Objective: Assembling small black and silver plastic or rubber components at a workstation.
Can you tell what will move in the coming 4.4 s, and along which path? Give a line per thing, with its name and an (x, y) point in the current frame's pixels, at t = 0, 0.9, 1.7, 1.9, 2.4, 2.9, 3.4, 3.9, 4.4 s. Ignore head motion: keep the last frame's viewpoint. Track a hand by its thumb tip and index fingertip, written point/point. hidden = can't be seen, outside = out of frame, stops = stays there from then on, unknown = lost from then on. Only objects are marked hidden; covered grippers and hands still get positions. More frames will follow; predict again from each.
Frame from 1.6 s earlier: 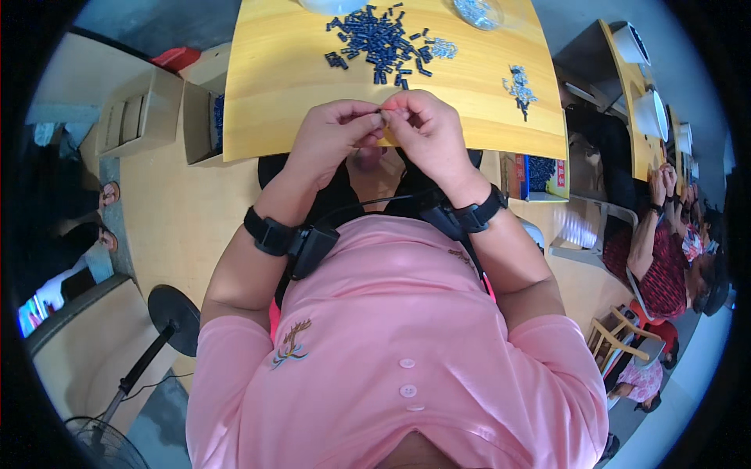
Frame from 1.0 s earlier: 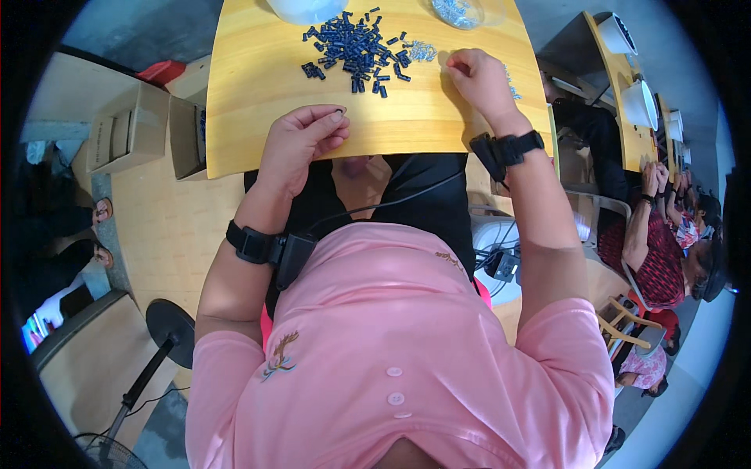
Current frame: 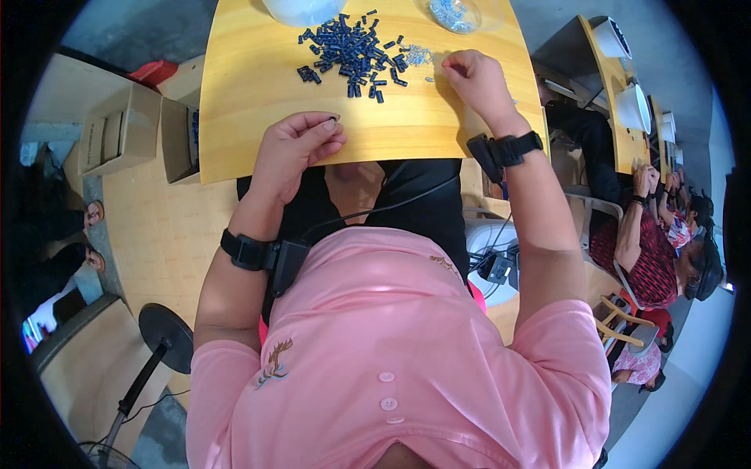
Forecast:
small black plastic sleeve: (333, 118) (362, 120) (377, 121) (376, 121) (374, 124) (350, 122) (330, 121) (323, 117) (324, 117)
tiny silver metal insert: (444, 66) (411, 87) (381, 122) (381, 120) (379, 124) hidden hidden hidden hidden
left hand: (328, 121)/(334, 119) (356, 129)/(358, 120) (373, 132)/(375, 122) (371, 129)/(372, 121) (371, 133)/(371, 122) (354, 134)/(354, 126) (331, 125)/(331, 123) (319, 120)/(323, 120) (321, 121)/(325, 120)
right hand: (447, 69)/(449, 65) (415, 91)/(414, 86) (393, 118)/(390, 113) (389, 117)/(389, 104) (387, 115)/(389, 101) (364, 164)/(339, 128) (405, 111)/(406, 99) (389, 90)/(389, 85) (386, 68)/(384, 64)

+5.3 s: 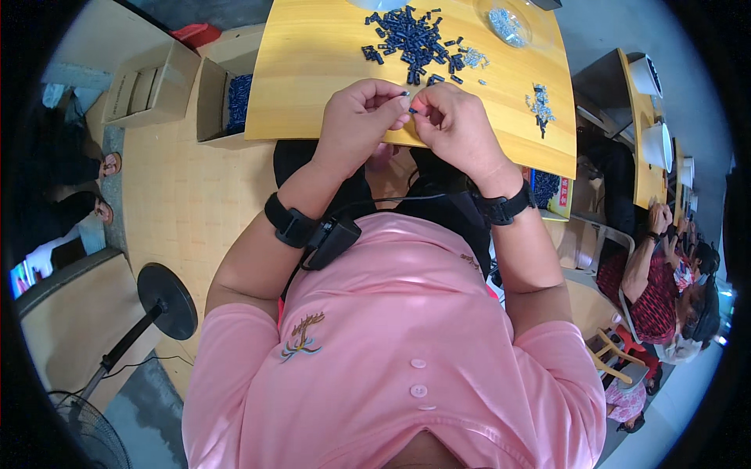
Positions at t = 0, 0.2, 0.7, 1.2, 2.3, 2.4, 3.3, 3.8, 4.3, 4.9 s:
small black plastic sleeve: (404, 94) (410, 102) (408, 97) (419, 100) (423, 102) (421, 101) (425, 90) (426, 99) stops
small black plastic sleeve: (413, 110) (417, 112) (419, 111) (428, 95) hidden hidden hidden hidden hidden hidden
left hand: (406, 101)/(404, 96) (409, 109)/(405, 100) (403, 104)/(402, 96) (414, 112)/(416, 101) (418, 111)/(414, 100) (417, 109)/(413, 101) (419, 97)/(425, 100) (420, 105)/(427, 104) stops
right hand: (421, 117)/(424, 112) (419, 115)/(424, 111) (423, 113)/(418, 104) (439, 98)/(436, 91) (438, 100)/(437, 95) (434, 98)/(432, 95) (425, 111)/(424, 80) (429, 109)/(425, 85) (433, 107)/(423, 97) (419, 123)/(425, 95)

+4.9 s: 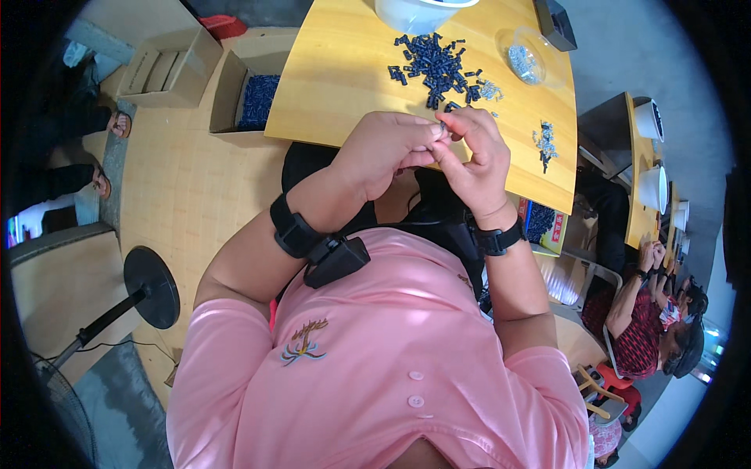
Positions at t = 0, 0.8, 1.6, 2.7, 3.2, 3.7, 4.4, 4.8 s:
left hand: (435, 128)/(444, 133) (424, 136)/(428, 141) (417, 160)/(415, 167) (299, 60)/(305, 57) (438, 111)/(436, 110) (452, 119)/(450, 115) (476, 118)/(479, 107) (484, 118)/(488, 110)
right hand: (435, 144)/(444, 118) (427, 145)/(445, 142) (421, 172)/(433, 168) (482, 151)/(486, 147) (500, 118)/(499, 117) (501, 121)/(501, 121) (490, 118)/(487, 113) (492, 123)/(491, 114)

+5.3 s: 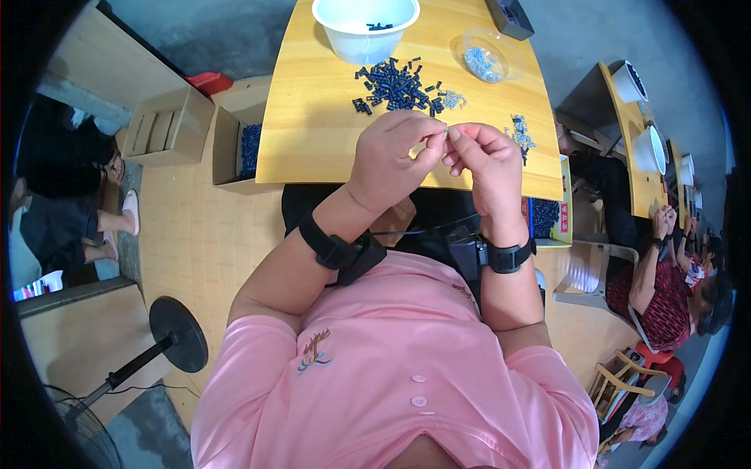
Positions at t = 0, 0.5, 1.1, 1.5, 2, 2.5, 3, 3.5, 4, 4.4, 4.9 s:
right hand: (454, 134)/(446, 130) (454, 135)/(447, 138) (445, 143)/(441, 143) (446, 141)/(447, 133) (445, 145)/(446, 135) (450, 147)/(455, 136) (449, 148)/(454, 137) (446, 145)/(450, 134) (450, 134)/(453, 129) (459, 131)/(465, 129) (458, 130)/(463, 128)

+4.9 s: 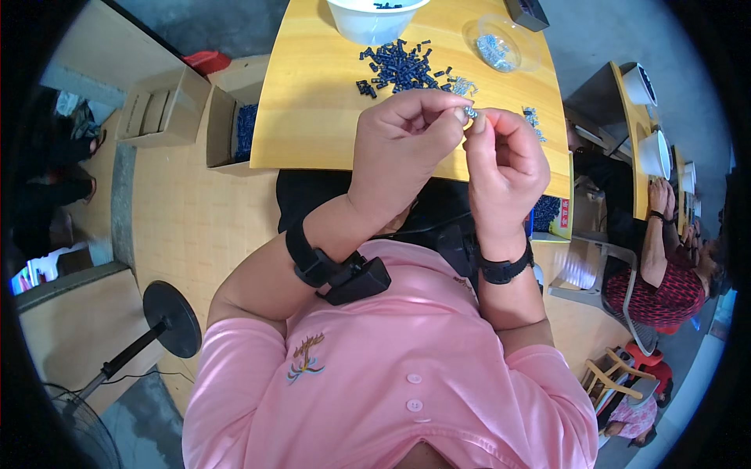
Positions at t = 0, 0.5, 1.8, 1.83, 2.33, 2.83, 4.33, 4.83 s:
small silver metal clips: (471, 113) (471, 119) (474, 123) (475, 124) (471, 123) (449, 105) (461, 116) (463, 117)
left hand: (458, 116)/(461, 108) (465, 128)/(459, 112) (469, 137)/(466, 127) (468, 136)/(466, 126) (458, 134)/(460, 117) (439, 111)/(438, 107) (441, 124)/(433, 124) (415, 111)/(412, 104)
right hand: (474, 121)/(479, 119) (477, 127)/(480, 122) (485, 126)/(478, 130) (486, 126)/(478, 130) (482, 126)/(476, 130) (459, 108)/(453, 112) (463, 120)/(461, 120) (463, 120)/(461, 120)

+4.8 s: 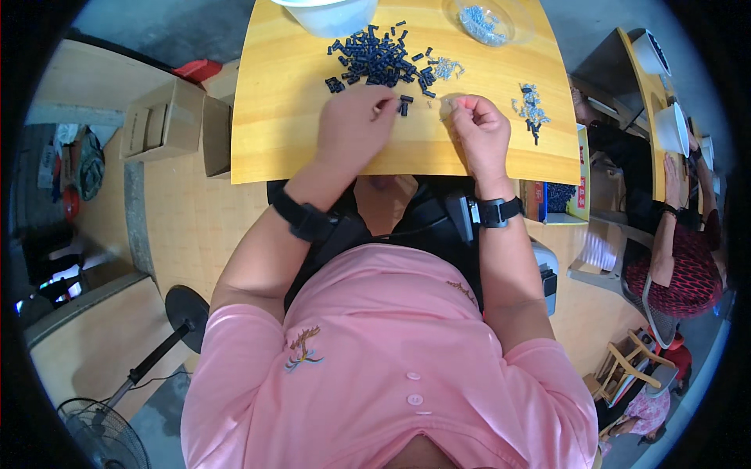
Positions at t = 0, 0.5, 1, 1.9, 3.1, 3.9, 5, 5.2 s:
small silver metal clips: (452, 102) (455, 99) (453, 101) (449, 103) (418, 121) (416, 139) (427, 133) (420, 137)
small black plastic sleeve: hidden (336, 85) (335, 86) (377, 105) hidden hidden (414, 135) (418, 136)
left hand: (394, 103)/(390, 95) (331, 116)/(326, 107) (328, 92)/(325, 83) (375, 109)/(366, 106) (412, 124)/(419, 115) (407, 138)/(415, 139) (405, 142)/(412, 133) (408, 145)/(415, 135)
right hand: (452, 105)/(450, 105) (457, 103)/(455, 100) (458, 105)/(456, 102) (451, 105)/(451, 104) (427, 129)/(427, 124) (419, 145)/(416, 127) (433, 136)/(430, 130) (429, 141)/(429, 134)

